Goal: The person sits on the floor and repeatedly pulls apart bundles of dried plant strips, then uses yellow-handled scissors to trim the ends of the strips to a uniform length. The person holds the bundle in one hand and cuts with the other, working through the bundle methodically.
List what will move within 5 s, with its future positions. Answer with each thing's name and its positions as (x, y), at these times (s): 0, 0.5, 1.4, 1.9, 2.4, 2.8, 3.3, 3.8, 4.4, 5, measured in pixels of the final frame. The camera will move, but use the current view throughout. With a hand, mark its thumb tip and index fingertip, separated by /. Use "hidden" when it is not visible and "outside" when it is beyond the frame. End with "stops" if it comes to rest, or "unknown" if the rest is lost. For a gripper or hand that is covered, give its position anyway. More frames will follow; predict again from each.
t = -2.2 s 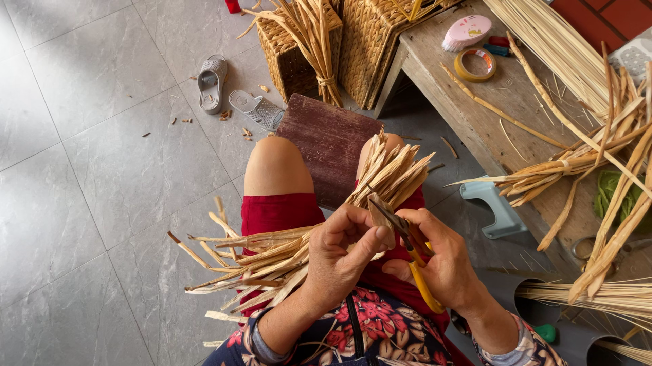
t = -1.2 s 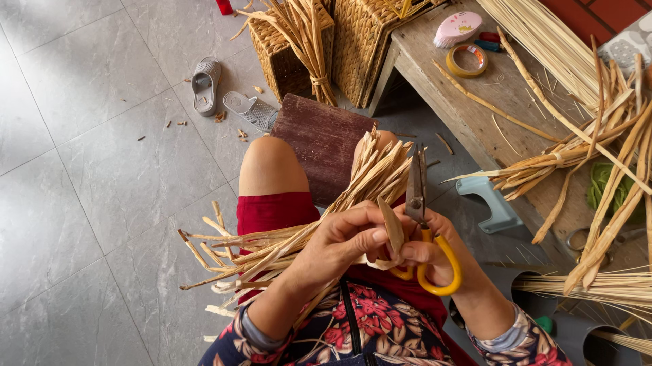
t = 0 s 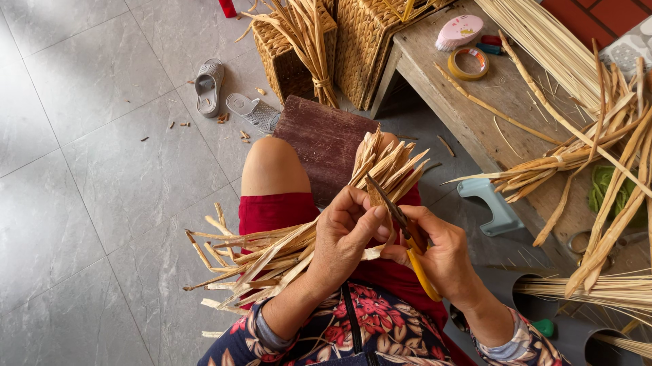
yellow-handled scissors: (409, 239) (412, 239) (368, 231) (379, 225) (382, 221) (378, 217) (397, 165) (400, 157) (398, 111) (395, 121)
large bundle of dried plant strips: (309, 234) (309, 234) (309, 234) (309, 234) (336, 238) (322, 246) (219, 112) (305, 177) (305, 126) (305, 126)
single dried plant strip: (381, 211) (386, 217) (276, 341) hidden hidden hidden hidden hidden hidden hidden
left hand: (378, 209)/(376, 210) (383, 220)/(377, 222) (114, 359)/(143, 341) (116, 296)/(149, 268) (363, 252)/(328, 238) (344, 258)/(345, 253) (250, 122)/(228, 107) (322, 172)/(297, 162) (219, 165)/(231, 153) (363, 163)/(351, 153)
right hand: (381, 252)/(392, 212) (386, 250)/(392, 216) (360, 242)/(357, 208) (366, 238)/(369, 196) (368, 231)/(379, 188) (372, 229)/(376, 189) (396, 171)/(390, 145) (397, 158)/(395, 145) (390, 114)/(392, 104) (388, 124)/(391, 110)

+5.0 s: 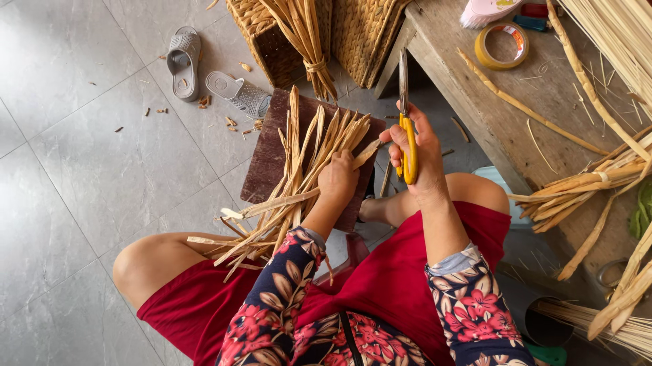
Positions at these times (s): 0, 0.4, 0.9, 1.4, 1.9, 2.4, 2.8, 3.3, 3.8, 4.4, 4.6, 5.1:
yellow-handled scissors: (404, 120) (409, 124) (391, 116) (381, 130) (375, 137) (362, 151) (357, 154) (374, 136) (363, 148) (351, 172) (343, 179) (339, 179)
small bunch of dried plant strips: (351, 165) (335, 162) (334, 174) (337, 180) (334, 180) (337, 186) (316, 195) (306, 196) (317, 197) (307, 191) stops
left hand: (365, 163)/(352, 151) (352, 169)/(340, 157) (339, 163)/(347, 162) (336, 152)/(332, 152) (335, 163)/(341, 160) (352, 177)/(345, 173) (329, 186)/(344, 188) (312, 165)/(325, 162) (341, 176)/(342, 180) (310, 160)/(312, 160) (311, 157)/(314, 160) (316, 159)/(320, 164)
right hand: (395, 127)/(400, 105) (394, 135)/(406, 104) (369, 136)/(380, 108) (360, 148)/(369, 116) (355, 155)/(361, 124) (347, 160)/(352, 127) (342, 172)/(343, 131) (356, 154)/(361, 120) (344, 157)/(352, 126) (329, 188)/(340, 151) (322, 195)/(336, 155) (318, 197)/(330, 162)

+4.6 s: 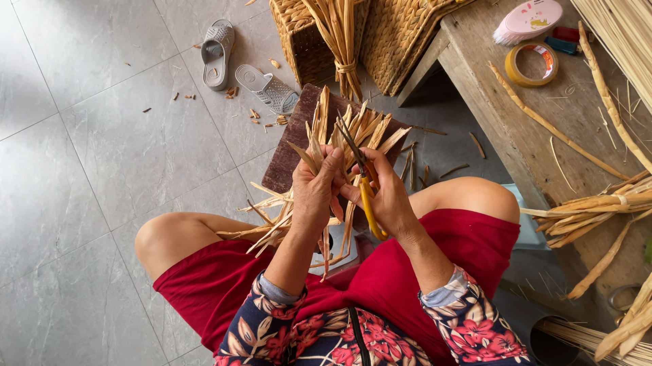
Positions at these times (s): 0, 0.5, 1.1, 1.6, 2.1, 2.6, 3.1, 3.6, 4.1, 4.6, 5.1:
yellow-handled scissors: (363, 176) (360, 175) (382, 166) (391, 168) (379, 187) (380, 189) (380, 192) (382, 184) (472, 141) (441, 141) (403, 160)
small bunch of dried plant strips: (326, 183) (330, 183) (337, 186) (346, 187) (340, 187) (341, 188) (341, 189) (344, 191) (303, 170) (349, 174) (335, 180)
left hand: (335, 151)/(337, 155) (341, 153)/(343, 158) (346, 156)/(348, 157) (358, 170)/(364, 167) (356, 164)/(358, 163) (359, 163)/(360, 167) (357, 164)/(358, 166) (362, 168)/(361, 174) (312, 131)/(317, 138) (378, 142)/(360, 132) (351, 148)/(351, 150)
right hand: (341, 190)/(358, 153) (338, 190)/(353, 158) (359, 179)/(366, 152) (374, 184)/(371, 156) (358, 203)/(362, 167) (362, 206)/(363, 174) (361, 211)/(362, 178) (373, 197)/(368, 179) (451, 151)/(471, 126) (432, 153)/(442, 128) (381, 182)/(402, 143)

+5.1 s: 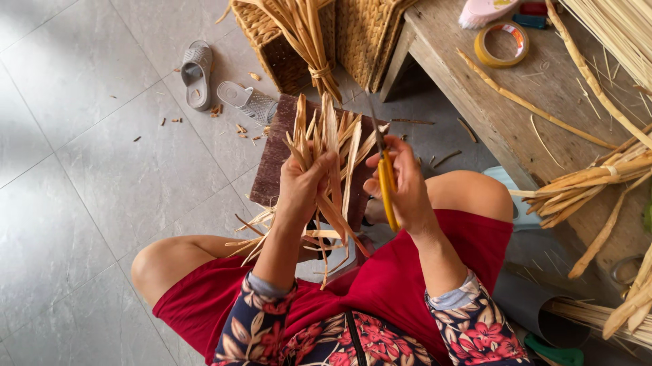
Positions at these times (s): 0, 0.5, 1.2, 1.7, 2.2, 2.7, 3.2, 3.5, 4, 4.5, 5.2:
yellow-handled scissors: (384, 158) (359, 180) (356, 186) (356, 186) (361, 189) (364, 180) (362, 179) (356, 191) (359, 192) (359, 195) (428, 150)
small bunch of dried plant strips: (320, 186) (321, 197) (322, 197) (322, 198) (326, 198) (332, 200) (330, 200) (319, 196) (324, 197) (324, 198) (303, 189)
left hand: (331, 153)/(332, 154) (333, 170)/(331, 167) (330, 168)/(330, 169) (332, 173)/(332, 174) (336, 176)/(336, 176) (342, 177)/(344, 178) (342, 179)/(342, 175) (321, 163)/(325, 165) (326, 166)/(333, 167) (329, 166)/(337, 168) (297, 158)/(313, 161)
right hand: (364, 183)/(382, 140) (345, 200)/(354, 158) (341, 210)/(354, 163) (343, 208)/(352, 168) (351, 204)/(357, 169) (355, 197)/(357, 159) (355, 195)/(351, 165) (342, 210)/(344, 168) (340, 209)/(347, 170) (344, 208)/(346, 177) (429, 163)/(420, 139)

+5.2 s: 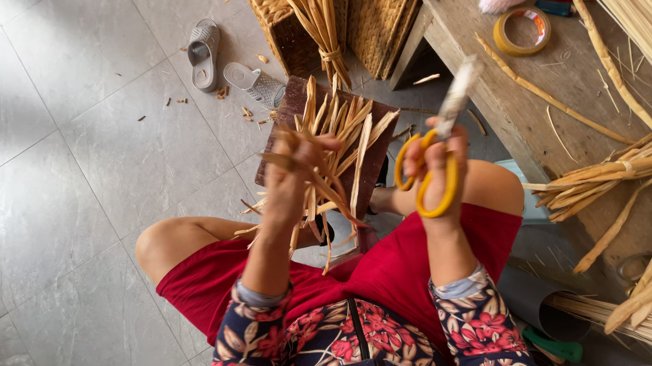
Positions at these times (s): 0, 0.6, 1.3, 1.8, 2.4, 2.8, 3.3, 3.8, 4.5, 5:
yellow-handled scissors: (440, 137) (452, 132) (374, 160) (368, 166) (369, 169) (378, 161) (379, 155) (368, 168) (376, 163) (467, 129)
small bunch of dried plant strips: (311, 173) (344, 166) (331, 171) (334, 177) (336, 179) (342, 186) (343, 186) (338, 183) (340, 182) (325, 148)
left hand: (306, 141)/(322, 144) (375, 127)/(355, 134) (344, 138)/(343, 139) (347, 142)/(346, 146) (348, 148)/(349, 150) (357, 156)/(357, 157) (355, 156)/(358, 148) (348, 150)/(349, 147) (350, 147)/(352, 155) (350, 113)/(337, 120)
right hand: (442, 151)/(432, 126) (441, 137)/(449, 116) (353, 178)/(376, 138) (347, 186)/(364, 143) (352, 183)/(363, 146) (362, 175)/(366, 145) (358, 173)/(365, 142) (349, 185)/(355, 147) (366, 171)/(365, 145) (472, 134)/(452, 120)

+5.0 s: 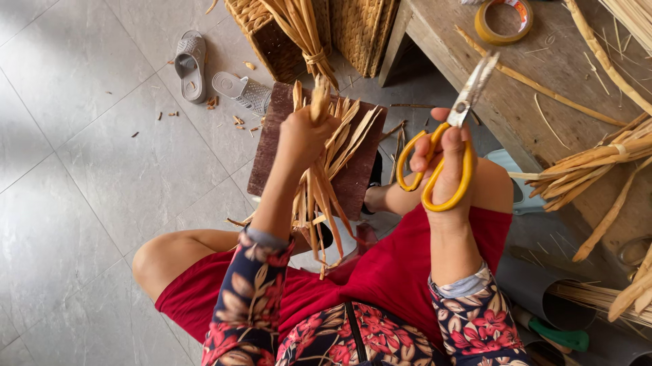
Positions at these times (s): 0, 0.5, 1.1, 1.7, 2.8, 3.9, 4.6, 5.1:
yellow-handled scissors: (453, 124) (430, 133) (362, 163) (357, 169) (358, 172) (368, 167) (368, 161) (369, 161)
small bunch of dried plant strips: (316, 153) (329, 152) (315, 167) (320, 178) (323, 180) (329, 181) (327, 180) (312, 178)
left hand: (337, 116)/(326, 123) (342, 119)/(332, 118) (324, 137)/(324, 139) (332, 143)/(335, 138) (335, 151)/(339, 146) (345, 163)/(348, 160) (354, 161)/(336, 154) (327, 153)/(324, 137)
right hand: (458, 129)/(439, 116) (422, 136)/(416, 118) (340, 177)/(357, 136) (334, 182)/(351, 140) (334, 188)/(344, 151) (350, 175)/(354, 148) (345, 171)/(354, 143) (348, 169)/(354, 140)

